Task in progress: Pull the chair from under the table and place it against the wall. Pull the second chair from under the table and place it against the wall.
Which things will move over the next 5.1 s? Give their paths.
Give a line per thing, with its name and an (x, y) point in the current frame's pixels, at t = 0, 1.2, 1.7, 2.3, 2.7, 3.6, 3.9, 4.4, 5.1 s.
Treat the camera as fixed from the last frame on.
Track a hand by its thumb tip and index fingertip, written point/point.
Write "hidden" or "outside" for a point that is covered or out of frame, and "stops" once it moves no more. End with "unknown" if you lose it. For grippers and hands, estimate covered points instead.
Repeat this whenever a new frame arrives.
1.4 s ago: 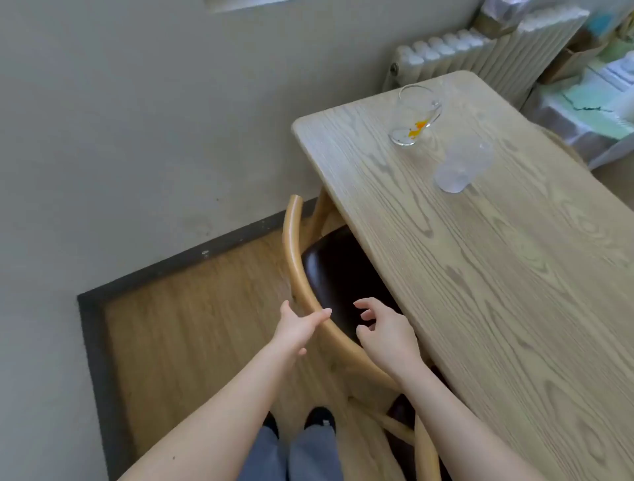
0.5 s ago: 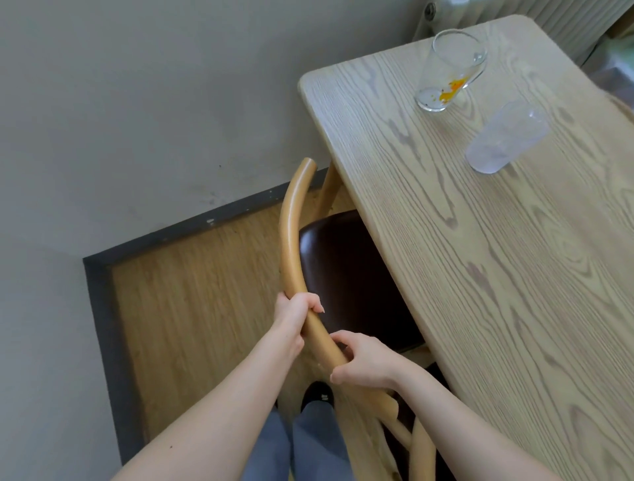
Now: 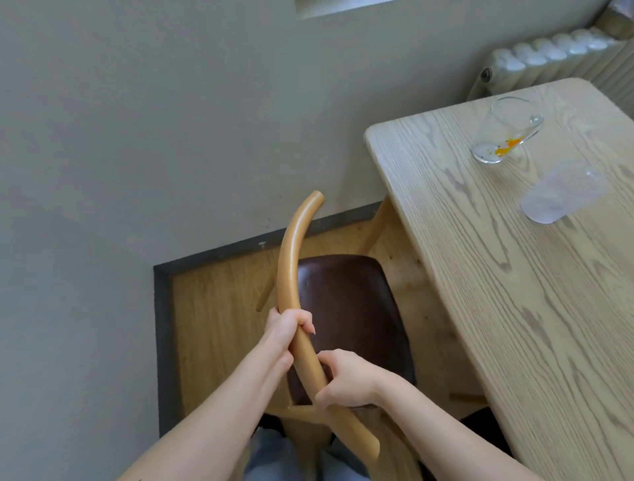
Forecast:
wooden chair with brown seat: (345, 322) (190, 290) (180, 293) (191, 289) stops
wooden chair with brown seat: (475, 436) (475, 436) (475, 436) (475, 436) (475, 436) (475, 436) (475, 436) (475, 436) outside
left hand: (313, 331)/(300, 313) (72, 296)/(67, 288) (46, 288)/(18, 265) (111, 300)/(126, 273) outside/(239, 449) outside outside outside outside
right hand: (309, 408)/(309, 380) (125, 298)/(127, 288) (110, 278)/(107, 273) (175, 300)/(166, 295) outside outside outside outside outside

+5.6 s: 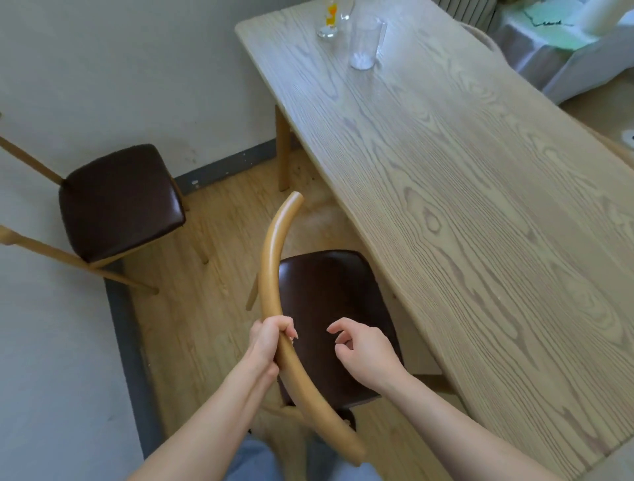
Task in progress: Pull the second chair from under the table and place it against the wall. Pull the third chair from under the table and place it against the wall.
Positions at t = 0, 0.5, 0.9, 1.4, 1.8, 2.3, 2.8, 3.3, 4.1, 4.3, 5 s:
wooden chair with brown seat: (329, 317) (243, 306) (179, 322) (155, 341) (149, 343) (143, 341) (144, 340) (144, 340) hidden hidden hidden
left hand: (294, 337)/(285, 328) (136, 346)/(128, 342) (48, 368)/(50, 360) outside outside outside (13, 329)/(2, 301) (153, 298)/(167, 259) outside outside outside
right hand: (337, 341)/(326, 327) (190, 332)/(182, 322) (115, 331)/(110, 321) (47, 357)/(44, 349) (37, 368)/(38, 360) (60, 359)/(60, 349) (67, 342)/(66, 327) (199, 323)/(196, 301) outside outside outside

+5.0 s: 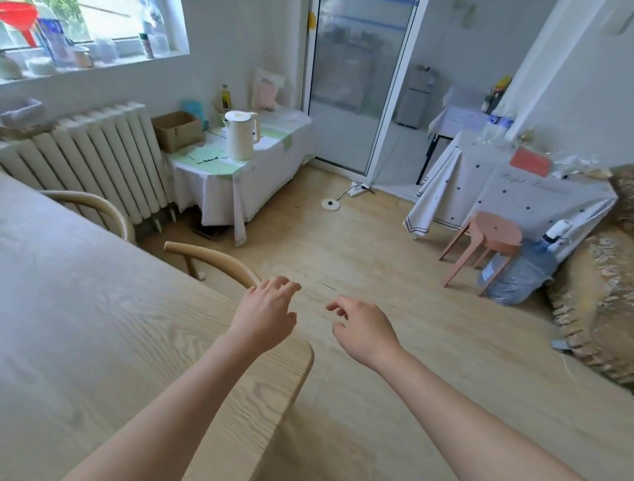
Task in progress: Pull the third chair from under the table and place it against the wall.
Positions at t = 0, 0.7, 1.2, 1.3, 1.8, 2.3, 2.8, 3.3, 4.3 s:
wooden chair with brown seat: (213, 266) (213, 266) (213, 266) (213, 266) (224, 308) (245, 296) (316, 260) (392, 258) (503, 445)
left hand: (295, 309)/(300, 281) (273, 260)/(268, 242) (233, 269)/(228, 253) (230, 270)/(226, 255) (230, 277)/(226, 259) (241, 257)/(236, 237) (286, 232)/(280, 205) (348, 249)/(335, 225) (485, 473)/(472, 463)
right hand: (339, 323)/(326, 306) (296, 247)/(284, 245) (255, 262)/(246, 257) (256, 266)/(250, 257) (254, 297)/(256, 297) (276, 269)/(276, 262) (330, 237)/(319, 233) (392, 232)/(376, 231) (497, 387)/(465, 397)

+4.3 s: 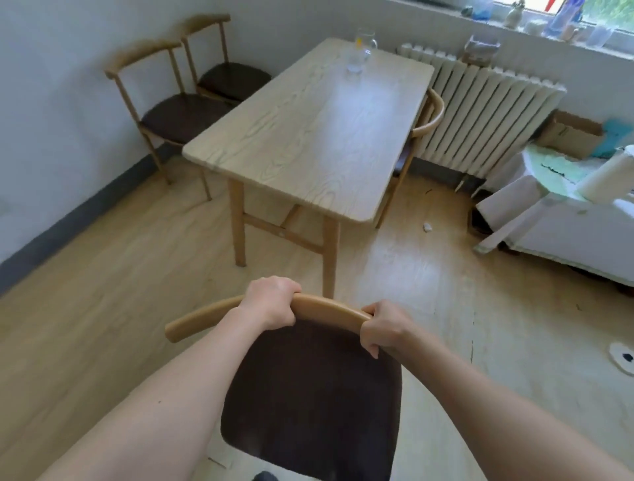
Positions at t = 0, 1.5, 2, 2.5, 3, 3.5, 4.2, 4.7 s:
wooden chair with brown seat: (315, 392) (104, 205) (111, 167) (117, 151) (107, 150) (106, 157) (128, 157) (128, 157)
left hand: (291, 315)/(298, 306) (25, 169)/(26, 157) (40, 129)/(47, 123) (56, 109)/(64, 109) (55, 105)/(53, 107) (37, 109)/(38, 114) (57, 89)/(56, 77) (91, 62)/(100, 56)
right hand: (366, 356)/(352, 330) (85, 137)/(74, 143) (83, 102)/(80, 106) (88, 84)/(81, 86) (82, 86)/(70, 70) (74, 92)/(63, 78) (83, 84)/(79, 73) (102, 60)/(108, 58)

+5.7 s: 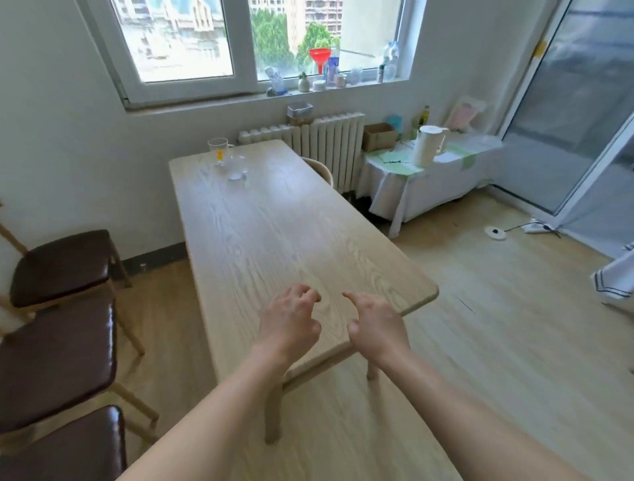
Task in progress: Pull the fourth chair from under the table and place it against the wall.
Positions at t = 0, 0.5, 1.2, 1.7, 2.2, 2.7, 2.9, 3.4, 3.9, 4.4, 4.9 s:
wooden chair with brown seat: (319, 173) (319, 173) (319, 173) (319, 173) (319, 173) (319, 173) (319, 173) (318, 175) (368, 171) (432, 169) (474, 185)
left hand: (315, 313)/(319, 290) (391, 254)/(389, 241) (394, 200)/(392, 189) (419, 190)/(410, 183) (413, 180)/(403, 173) (347, 168)/(341, 163) (331, 172)/(327, 167) (326, 173)/(323, 163) (360, 164)/(358, 153) (393, 172)/(388, 157) (430, 190)/(424, 175)
right hand: (352, 316)/(342, 286) (413, 256)/(408, 230) (414, 200)/(407, 188) (438, 183)/(426, 176) (425, 175)/(416, 176) (361, 165)/(356, 167) (342, 175)/(338, 175) (330, 187)/(329, 188) (384, 174)/(378, 174) (432, 170)/(415, 168) (480, 178)/(458, 177)

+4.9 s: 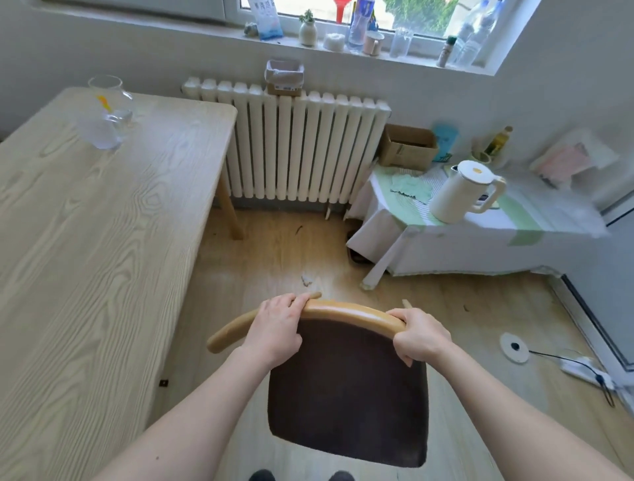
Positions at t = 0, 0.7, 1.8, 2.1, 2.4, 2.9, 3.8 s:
wooden chair with brown seat: (347, 389) outside hidden hidden hidden hidden hidden
left hand: (296, 325)/(311, 287) outside unknown
right hand: (405, 359)/(376, 322) outside unknown

